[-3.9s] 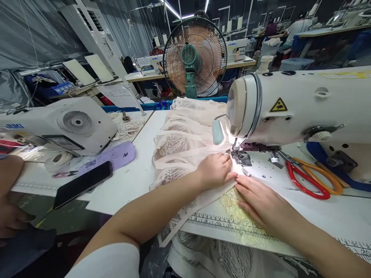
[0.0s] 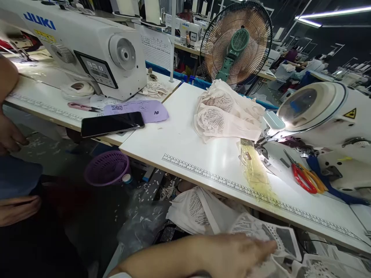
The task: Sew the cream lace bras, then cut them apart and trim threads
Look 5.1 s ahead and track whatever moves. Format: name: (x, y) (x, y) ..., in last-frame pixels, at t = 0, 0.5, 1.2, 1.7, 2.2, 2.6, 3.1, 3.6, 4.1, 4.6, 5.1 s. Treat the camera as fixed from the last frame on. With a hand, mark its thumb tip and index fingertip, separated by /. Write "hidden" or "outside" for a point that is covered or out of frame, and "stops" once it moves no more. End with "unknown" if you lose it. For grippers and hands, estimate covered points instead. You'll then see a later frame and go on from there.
cream lace bra: (268, 246) (260, 210) (212, 153) (208, 153) (209, 151) (209, 150) (212, 150) (212, 148) (207, 145) (214, 145) (220, 137)
left hand: outside/(274, 247) (238, 194)/(234, 184) (244, 153)/(250, 148) (258, 162)/(253, 151) (258, 156)/(252, 148) (258, 150)/(250, 149) (259, 160)/(257, 160) (258, 157)/(255, 157) (255, 149)/(250, 147) (239, 144)/(242, 142) (216, 130)/(212, 128)

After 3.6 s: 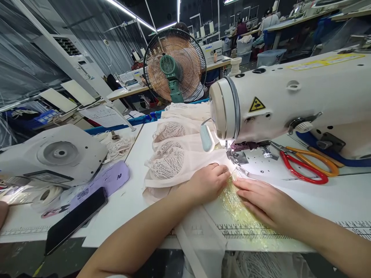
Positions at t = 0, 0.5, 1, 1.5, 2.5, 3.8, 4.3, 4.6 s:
cream lace bra: (183, 189) (181, 184) (183, 188) (187, 184) (187, 180) (182, 176) stops
left hand: (229, 182)/(230, 178) (224, 169)/(223, 165) (203, 174)/(208, 167) (156, 188)/(162, 179) (223, 152)/(217, 153) (231, 183)/(227, 169) stops
right hand: (246, 201)/(234, 196) (246, 200)/(235, 198) outside/(189, 244) (234, 256)/(228, 254) (225, 198)/(221, 188) (239, 202)/(228, 190) (242, 195)/(236, 190) (242, 195)/(235, 190)

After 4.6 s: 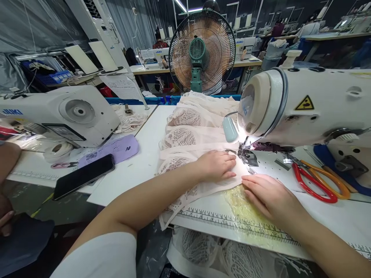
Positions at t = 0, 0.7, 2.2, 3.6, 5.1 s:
cream lace bra: (188, 160) (188, 157) (188, 153) (191, 151) (193, 133)
cream lace bra: (214, 256) (214, 256) (214, 256) (214, 256) outside
left hand: (237, 176)/(235, 164) (236, 177)/(238, 165) (238, 175)/(235, 173) (200, 185)/(194, 184) outside

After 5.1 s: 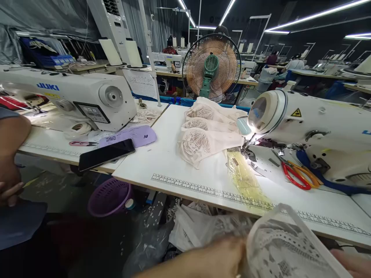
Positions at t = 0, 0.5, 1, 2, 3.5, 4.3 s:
cream lace bra: (287, 251) (221, 183) (208, 166) (203, 164) (202, 161) (200, 161)
left hand: outside/(269, 260) (202, 150)/(206, 148) (192, 143)/(191, 135) (248, 166)/(239, 159) (240, 166)/(243, 164) (237, 154)/(238, 152)

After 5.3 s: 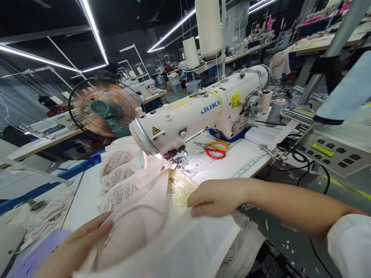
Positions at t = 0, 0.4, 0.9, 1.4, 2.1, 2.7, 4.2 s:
cream lace bra: (154, 232) (142, 220) (145, 205) (137, 209) (137, 205) (136, 203) (129, 197)
left hand: (111, 211)/(122, 217) (129, 198)/(130, 197) (167, 164)/(165, 166) (175, 188)/(176, 180) (175, 181)/(175, 176) (176, 181)/(175, 176) (169, 183)/(174, 179)
right hand: (192, 218)/(198, 219) (182, 186)/(182, 191) (178, 210)/(169, 202) (182, 201)/(174, 197) (184, 194)/(181, 193) (184, 192)/(182, 193) (184, 192)/(177, 184)

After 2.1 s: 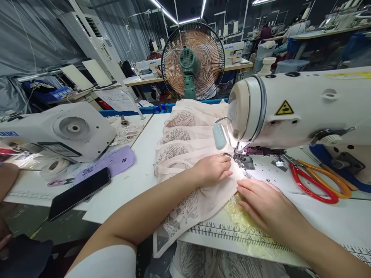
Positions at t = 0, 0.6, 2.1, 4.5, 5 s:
cream lace bra: (187, 170) (187, 167) (184, 159) (186, 139) (186, 139)
cream lace bra: (220, 264) (220, 264) hidden outside (196, 186)
left hand: (232, 173)/(230, 166) (233, 174)/(231, 166) (224, 170)/(229, 169) outside (150, 184)/(153, 167)
right hand: (243, 200)/(236, 193) (245, 198)/(237, 194) (240, 195)/(232, 178) unknown

